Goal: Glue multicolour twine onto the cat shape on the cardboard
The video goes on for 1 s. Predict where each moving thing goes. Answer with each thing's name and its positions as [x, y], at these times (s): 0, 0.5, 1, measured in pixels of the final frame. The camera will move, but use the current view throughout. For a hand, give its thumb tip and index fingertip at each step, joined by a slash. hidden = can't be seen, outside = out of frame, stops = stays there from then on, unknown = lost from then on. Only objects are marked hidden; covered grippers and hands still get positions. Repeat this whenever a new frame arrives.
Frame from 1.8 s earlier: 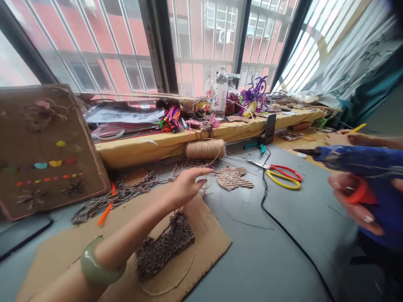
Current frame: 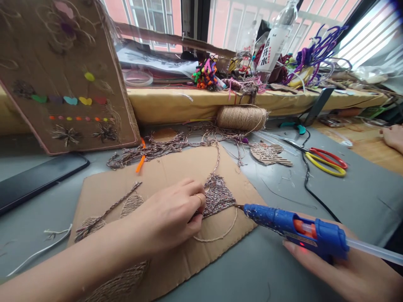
blue hot glue gun: [301, 231] [302, 235] [304, 239]
multicolour twine strand: [215, 171] [213, 174] [208, 179]
left hand: [198, 210]/[197, 217] [193, 197]/[196, 196] [188, 195]/[187, 196]

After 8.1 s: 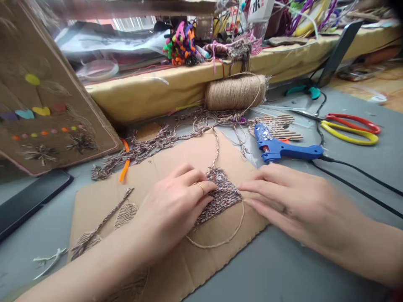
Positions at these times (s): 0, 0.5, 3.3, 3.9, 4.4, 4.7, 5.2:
multicolour twine strand: [213, 166] [213, 164] [208, 166] [206, 172] [205, 174] [192, 177] [188, 182]
left hand: [211, 192]/[217, 189] [224, 208]/[229, 213] [222, 207]/[224, 208] [204, 212]/[205, 208] [192, 218]/[195, 221] [169, 236]/[190, 229] [167, 260]/[186, 234]
right hand: [255, 197]/[243, 194] [251, 200]/[243, 206] [253, 227]/[246, 204] [250, 199]/[242, 202] [235, 192]/[235, 200] [236, 192]/[239, 203] [255, 208]/[236, 202]

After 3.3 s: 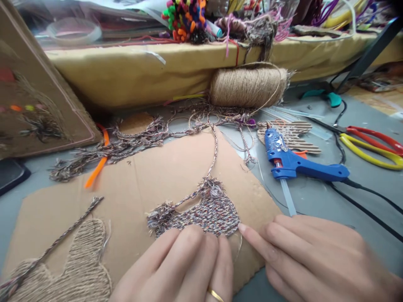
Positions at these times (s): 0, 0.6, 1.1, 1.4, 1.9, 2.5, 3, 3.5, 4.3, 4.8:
multicolour twine strand: [205, 180] [202, 187] [200, 189] [183, 191] [176, 199] [178, 199] [177, 199] [193, 189] [144, 241] [194, 273]
left hand: [219, 249]/[220, 244] [194, 248]/[195, 239] [175, 260]/[180, 257] [138, 287]/[172, 267] outside/[165, 278] outside/[163, 285] outside/[167, 293] [133, 282]/[144, 257] outside/[147, 298] outside/[155, 296]
right hand: [256, 272]/[248, 235] [257, 234]/[245, 235] [237, 220]/[236, 228] [238, 219]/[240, 234] [262, 245]/[236, 233] [246, 271]/[207, 256] [225, 275]/[184, 269] [218, 277]/[173, 268] [174, 250]/[133, 233] [211, 299]/[188, 277]

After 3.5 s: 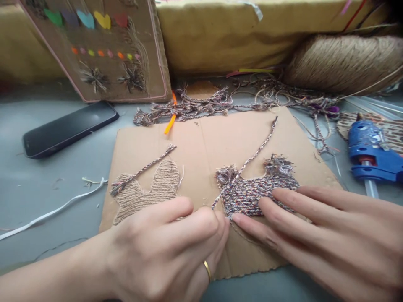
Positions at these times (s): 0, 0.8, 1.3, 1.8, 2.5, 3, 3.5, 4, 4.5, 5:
multicolour twine strand: [244, 166] [229, 184] [275, 222] [265, 217] [270, 177] [269, 176] [268, 176] [283, 227] [279, 226] [279, 221]
left hand: [183, 223]/[193, 208] [219, 235]/[235, 230] [221, 231]/[234, 233] [216, 230]/[225, 230] [209, 243]/[221, 234] [207, 241]/[225, 228] [212, 240]/[227, 237] [212, 236]/[226, 222] [209, 223]/[228, 212] [222, 239]/[242, 227]
right hand: [292, 242]/[242, 220] [259, 203]/[224, 178] [300, 253]/[265, 230] [269, 237]/[255, 230] [275, 237]/[247, 224] [285, 247]/[248, 228] [284, 248]/[259, 249] [302, 227]/[268, 215] [302, 229]/[263, 215] [298, 228]/[292, 226]

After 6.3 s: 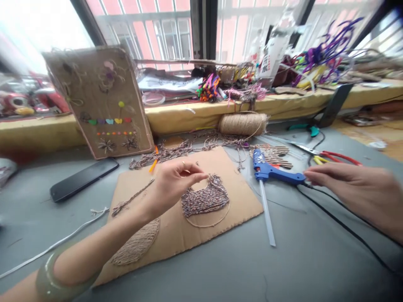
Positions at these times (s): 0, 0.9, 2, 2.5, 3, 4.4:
blue hot glue gun: [268, 170] [292, 159] [308, 158] [315, 165] [385, 180] [297, 232]
small corrugated cardboard cutout: [274, 155] [268, 157] [279, 150] [274, 155] [271, 150] [264, 161]
left hand: [207, 174]/[203, 177] [262, 167]/[260, 159] [275, 149]/[272, 146] [265, 153]/[260, 154] [263, 155]/[260, 155] [194, 194]/[198, 191]

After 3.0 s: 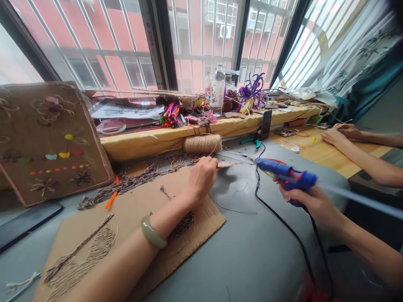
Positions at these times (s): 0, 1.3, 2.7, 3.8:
blue hot glue gun: [290, 176] [228, 239] [204, 238] [240, 226]
small corrugated cardboard cutout: [224, 164] [217, 174] stops
left hand: [219, 169]/[217, 170] [156, 222]/[160, 217] [145, 225]/[150, 220] [148, 223]/[149, 222]
right hand: [281, 189]/[276, 186] [228, 254]/[224, 216] [201, 256]/[205, 260] [228, 240]/[230, 226]

